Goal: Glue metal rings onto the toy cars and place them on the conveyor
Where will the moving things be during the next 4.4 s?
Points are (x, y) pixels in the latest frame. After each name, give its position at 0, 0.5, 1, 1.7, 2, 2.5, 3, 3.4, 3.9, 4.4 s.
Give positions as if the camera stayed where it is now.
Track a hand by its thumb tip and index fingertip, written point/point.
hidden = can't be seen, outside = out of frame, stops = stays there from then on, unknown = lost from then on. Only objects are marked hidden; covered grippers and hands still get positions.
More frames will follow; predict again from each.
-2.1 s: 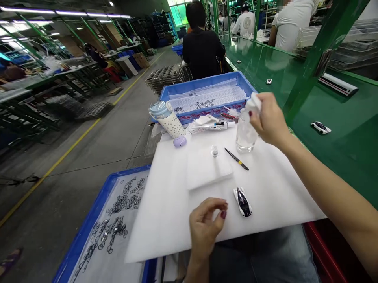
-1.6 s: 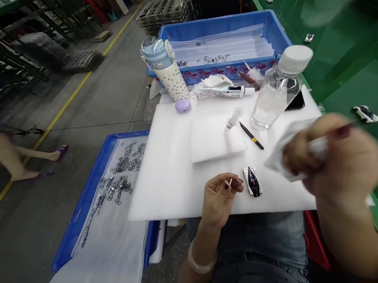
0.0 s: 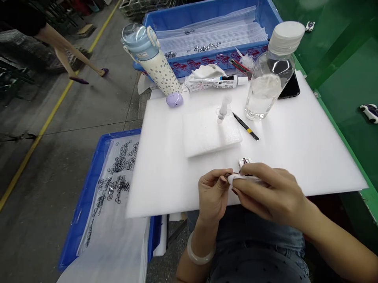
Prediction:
white wiping cloth: (242, 180) (303, 167) (290, 169) (267, 174) (267, 175) (273, 180) (276, 180) (259, 184) (298, 144) (298, 144)
black and white toy car: (245, 164) (245, 164) (248, 170) (247, 172) (247, 173) (251, 180) (252, 183) (249, 180) stops
small metal ring: (226, 178) (242, 176) hidden hidden hidden hidden hidden hidden hidden hidden
left hand: (228, 175)/(230, 172) (238, 179)/(240, 175) (252, 179)/(252, 173) (246, 176)/(247, 168) (248, 182)/(251, 163) (252, 183)/(249, 167) (253, 185)/(254, 171) (249, 182)/(251, 173) (251, 182)/(250, 171) (245, 184)/(249, 173)
right hand: (241, 185)/(236, 183) (344, 146)/(341, 156) unknown

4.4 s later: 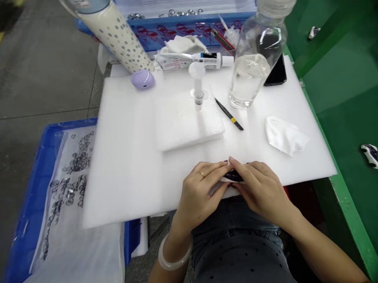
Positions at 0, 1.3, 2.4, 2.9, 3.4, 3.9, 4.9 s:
black and white toy car: (233, 175) (229, 170) (236, 167) (235, 167) (234, 168) (235, 166) (234, 164)
black tweezers with yellow band: (229, 115) (229, 115) (298, 143) (314, 141) hidden hidden (261, 135)
clear glue syringe: (198, 85) (198, 85) (198, 85) (198, 85) (198, 85) (270, 111) (294, 157)
left hand: (228, 178)/(232, 167) (226, 187)/(229, 169) (237, 174)/(234, 156) (236, 174)/(235, 156) (235, 176)/(234, 157) (239, 174)/(235, 158) (239, 168)/(234, 155)
right hand: (240, 183)/(233, 160) (237, 112)/(231, 100) (270, 134)/(268, 147) (307, 127)/(297, 136) (233, 115)/(237, 94) (225, 140)/(210, 119) (254, 155)/(278, 173)

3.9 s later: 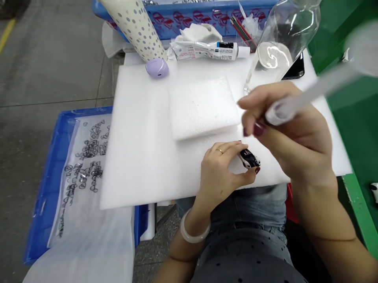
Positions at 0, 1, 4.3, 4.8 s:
white wiping cloth: (306, 128) (306, 128) hidden (276, 172)
clear glue syringe: (307, 96) (320, 148) (232, 64) (232, 64)
left hand: (253, 166)/(250, 150) (254, 161)/(249, 148) (189, 170)/(196, 169) (193, 165)/(193, 161)
right hand: (260, 124)/(249, 101) (280, 144)/(302, 164) unknown

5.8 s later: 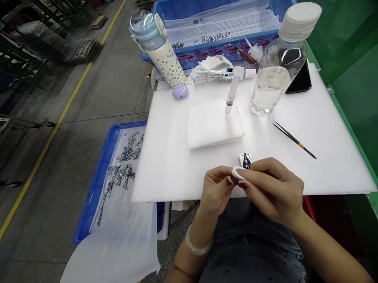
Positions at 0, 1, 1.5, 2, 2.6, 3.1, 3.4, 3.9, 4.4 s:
white wiping cloth: (238, 173) (260, 170) (267, 169) (265, 171) (268, 170) (277, 173) (273, 176) (261, 180) (299, 127)
black and white toy car: (246, 161) (246, 161) (247, 163) (246, 163) (247, 169) (248, 170) (248, 170) (246, 169) (311, 152)
small metal ring: (233, 179) (240, 173) hidden hidden hidden hidden hidden hidden hidden
left hand: (235, 179)/(236, 175) (243, 177)/(243, 174) (249, 174)/(251, 167) (246, 171)/(248, 164) (255, 182)/(247, 157) (250, 177)/(251, 161) (246, 170)/(251, 162) (235, 169)/(253, 161) (229, 167)/(239, 159)

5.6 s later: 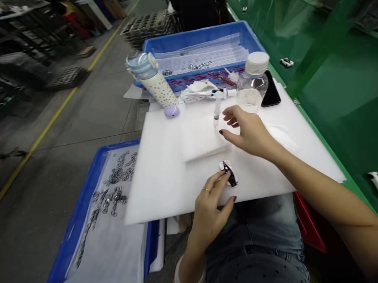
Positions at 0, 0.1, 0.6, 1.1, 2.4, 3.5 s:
black and white toy car: (229, 173) (231, 174) (237, 169) (237, 170) (236, 172) (231, 173)
clear glue syringe: (217, 108) (215, 120) (230, 130) (254, 148) hidden (223, 135)
left hand: (228, 191)/(230, 171) (235, 189)/(233, 169) (236, 172)/(232, 166) (235, 173)/(231, 169) (235, 174)/(231, 165) (230, 180)/(234, 167)
right hand: (221, 135)/(220, 125) (213, 126)/(215, 126) unknown

